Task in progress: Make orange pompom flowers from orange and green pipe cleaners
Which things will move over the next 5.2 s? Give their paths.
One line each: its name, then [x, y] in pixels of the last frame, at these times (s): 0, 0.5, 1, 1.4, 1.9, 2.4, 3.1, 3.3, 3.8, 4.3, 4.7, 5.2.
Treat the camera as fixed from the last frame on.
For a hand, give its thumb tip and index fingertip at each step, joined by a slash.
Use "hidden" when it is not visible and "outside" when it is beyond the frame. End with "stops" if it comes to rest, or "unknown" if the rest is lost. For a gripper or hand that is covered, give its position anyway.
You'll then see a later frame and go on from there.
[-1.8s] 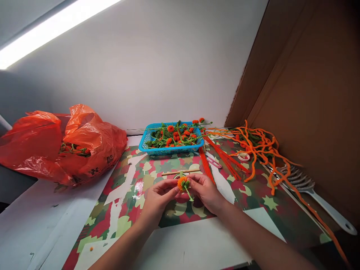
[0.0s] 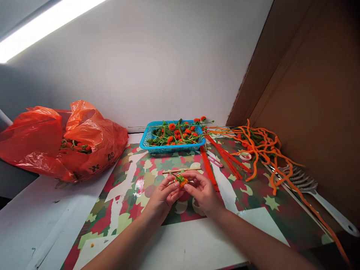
orange pompom flower with green stem: [182, 181] [181, 181] [181, 182] [181, 182] [180, 182] [182, 178] [180, 177] [181, 177] [178, 189] [178, 189] [180, 191] [174, 200]
left hand: [180, 183]/[176, 177] [182, 184]/[178, 178] [184, 186]/[178, 180] [183, 185]/[177, 180] [183, 186]/[178, 181] [179, 180]/[177, 178] [178, 183]/[176, 176] [179, 186]/[178, 169] [185, 199]/[183, 181] [187, 199]/[186, 189] [182, 206]/[176, 171] [188, 207]/[183, 205]
right hand: [185, 185]/[182, 177] [184, 186]/[182, 178] [184, 187]/[182, 179] [184, 187]/[182, 179] [184, 186]/[182, 180] [189, 180]/[188, 178] [182, 185]/[183, 191] [184, 181]/[183, 189] [182, 189]/[179, 193] [178, 189]/[173, 188] [178, 198]/[179, 197] [172, 213]/[179, 206]

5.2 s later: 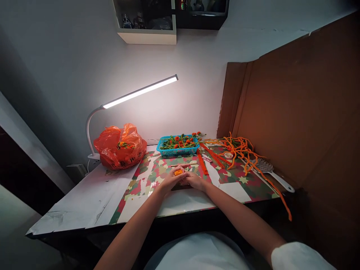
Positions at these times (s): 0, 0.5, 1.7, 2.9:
left hand: [187, 174]/[185, 177] [183, 169]/[187, 166] [185, 170]/[187, 168] [182, 169]/[183, 166]
right hand: [178, 179]/[182, 179] [181, 173]/[183, 176] stops

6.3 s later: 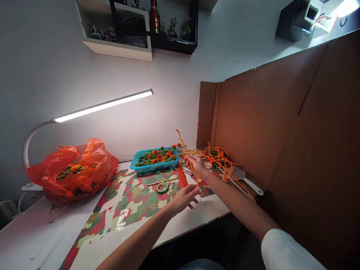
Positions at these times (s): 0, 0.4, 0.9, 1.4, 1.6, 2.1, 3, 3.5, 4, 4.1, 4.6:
orange pipe cleaner: [188, 157] [215, 149] [218, 150] [212, 140] [198, 150] [174, 187] [120, 201] [127, 207] [134, 212] [133, 212] [127, 208]
orange pipe cleaner: hidden hidden [221, 155] [208, 138] [192, 151] [169, 183] [187, 200] [196, 195] stops
left hand: [197, 187]/[199, 188] [199, 195]/[200, 196] [199, 196]/[200, 200] [197, 189]/[197, 189] [177, 169]/[178, 165] [137, 164]/[139, 177] [101, 171]/[104, 180] [148, 185]/[148, 190] [159, 187]/[159, 191] [158, 184]/[159, 188] [161, 190]/[161, 192]
right hand: [187, 154]/[187, 159] [211, 149]/[211, 152] [211, 149]/[212, 151] [208, 135]/[205, 141] [196, 148]/[194, 155] [177, 187]/[183, 194] [181, 205]/[186, 209] [175, 202]/[177, 197] [166, 193]/[165, 195] [164, 192]/[164, 194] [161, 193]/[163, 188]

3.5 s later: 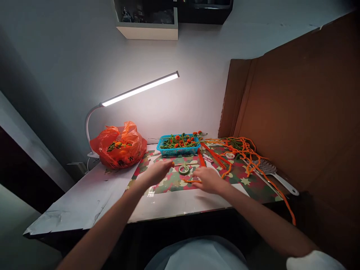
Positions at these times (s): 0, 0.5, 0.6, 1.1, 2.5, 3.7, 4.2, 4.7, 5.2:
orange pipe cleaner: [155, 180] [160, 185] [159, 184] [154, 180] [158, 178] [151, 175] [144, 173] [151, 189] [152, 188]
orange pipe cleaner: [215, 180] [217, 180] [218, 180] [215, 180] [213, 177] [219, 175] [225, 183] [216, 167] [217, 176]
left hand: [171, 165]/[171, 169] [180, 168]/[180, 172] [180, 165]/[180, 168] [182, 171]/[182, 172] [182, 174]/[182, 175] [182, 177]/[182, 180] [182, 180]/[181, 183] [183, 178]/[179, 181] [184, 180]/[180, 188]
right hand: [194, 183]/[196, 179] [186, 174]/[185, 176] [184, 173]/[185, 175] [182, 174]/[184, 170] [184, 174]/[185, 176] [184, 176]/[187, 181] [182, 178]/[185, 180] [186, 179]/[186, 183] [185, 180]/[186, 184]

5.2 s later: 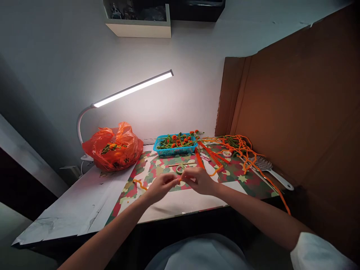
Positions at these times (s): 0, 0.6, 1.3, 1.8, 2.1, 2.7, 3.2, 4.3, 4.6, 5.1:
orange pipe cleaner: [148, 189] [145, 185] [148, 178] [144, 197] [153, 200] [142, 219] [143, 180] [149, 196] [157, 199] [148, 193]
orange pipe cleaner: [214, 174] [215, 177] [218, 180] [214, 179] [216, 169] [215, 174] [212, 173] [211, 182] [211, 170] [212, 176]
left hand: [181, 180]/[177, 187] [177, 184]/[180, 185] [176, 182]/[175, 186] [178, 180]/[175, 186] [179, 183]/[175, 187] [181, 187]/[179, 193] [176, 185]/[179, 186] [179, 188]/[178, 194] [179, 188]/[177, 192] [177, 186]/[179, 187]
right hand: [182, 180]/[183, 183] [179, 182]/[184, 183] [181, 183]/[182, 186] [182, 180]/[182, 183] [184, 180]/[184, 184] [183, 183]/[184, 187] [181, 183]/[184, 185] [180, 189]/[182, 194] [184, 187]/[185, 190] [183, 186]/[185, 191]

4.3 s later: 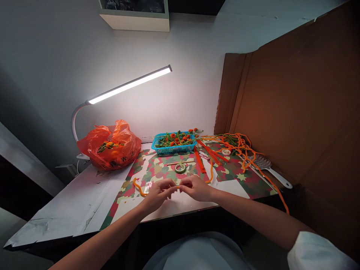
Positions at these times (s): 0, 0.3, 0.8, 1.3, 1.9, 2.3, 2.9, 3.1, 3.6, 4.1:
roll of green floral tape: [180, 168] [180, 168] [180, 168] [180, 168] [180, 168] [180, 168] [174, 160] [156, 162] stops
orange pipe cleaner: [146, 196] [155, 199] [145, 193] [142, 200] [141, 197] [145, 194] [171, 189] [168, 192] [179, 170] [190, 171]
orange pipe cleaner: [210, 181] [210, 169] [211, 175] [209, 176] [212, 173] [214, 171] [218, 169] [214, 174] [220, 175] [225, 173]
thin wooden stick: [181, 163] [181, 163] [181, 163] [181, 163] [181, 163] [181, 163] [181, 163] [181, 163] [178, 158] [175, 152]
left hand: [178, 187]/[176, 193] [177, 188]/[176, 191] [175, 185]/[177, 186] [177, 191]/[176, 196] [178, 189]/[180, 193] [179, 186]/[180, 189] [173, 165]/[173, 166] [159, 164]/[158, 165] [170, 161]/[171, 163] [172, 161]/[173, 163]
right hand: [179, 188]/[181, 194] [182, 186]/[184, 190] [182, 185]/[183, 190] [182, 189]/[182, 193] [187, 188]/[186, 191] [193, 184]/[194, 188] [193, 182]/[190, 177] [169, 197]/[168, 189] [176, 170]/[171, 168] [180, 163]/[179, 167]

